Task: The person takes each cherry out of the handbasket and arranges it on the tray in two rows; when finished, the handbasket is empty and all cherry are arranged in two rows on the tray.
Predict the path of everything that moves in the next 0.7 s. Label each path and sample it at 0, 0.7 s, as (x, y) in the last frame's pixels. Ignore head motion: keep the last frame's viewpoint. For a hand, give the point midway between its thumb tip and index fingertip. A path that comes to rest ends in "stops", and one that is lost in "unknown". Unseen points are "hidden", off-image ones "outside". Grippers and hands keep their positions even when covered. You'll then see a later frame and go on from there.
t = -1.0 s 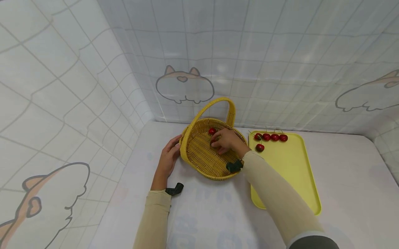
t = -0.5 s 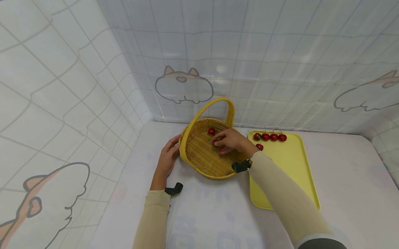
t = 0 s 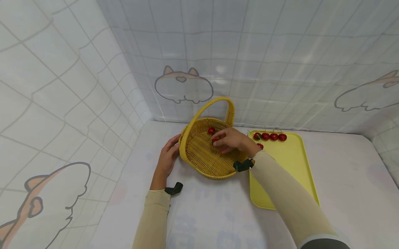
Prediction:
red cherry: (215, 140) (221, 135)
right hand: (207, 142) (214, 137)

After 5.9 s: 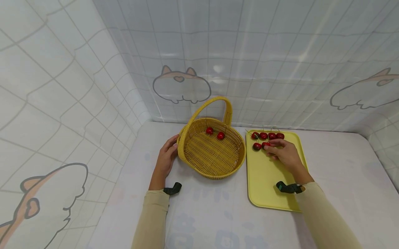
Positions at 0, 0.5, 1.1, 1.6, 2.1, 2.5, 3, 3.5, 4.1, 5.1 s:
red cherry: (221, 136) (221, 136) (221, 136) (221, 136) (221, 136) (221, 136) (219, 131) (212, 137) stops
right hand: (263, 145) (266, 143) (251, 133) (225, 127) (211, 127) (209, 128) (208, 133) (206, 138) stops

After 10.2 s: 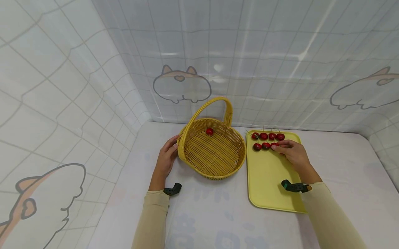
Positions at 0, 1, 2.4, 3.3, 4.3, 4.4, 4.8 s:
right hand: (271, 145) (268, 136) (208, 125) (200, 131) (202, 138) stops

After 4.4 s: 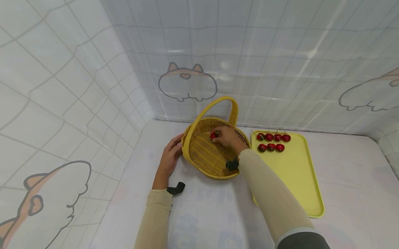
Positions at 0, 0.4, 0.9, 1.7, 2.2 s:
red cherry: (213, 136) (213, 136) (214, 134) (215, 131) (226, 126)
right hand: (206, 137) (206, 138) (206, 136) (208, 132) (217, 127)

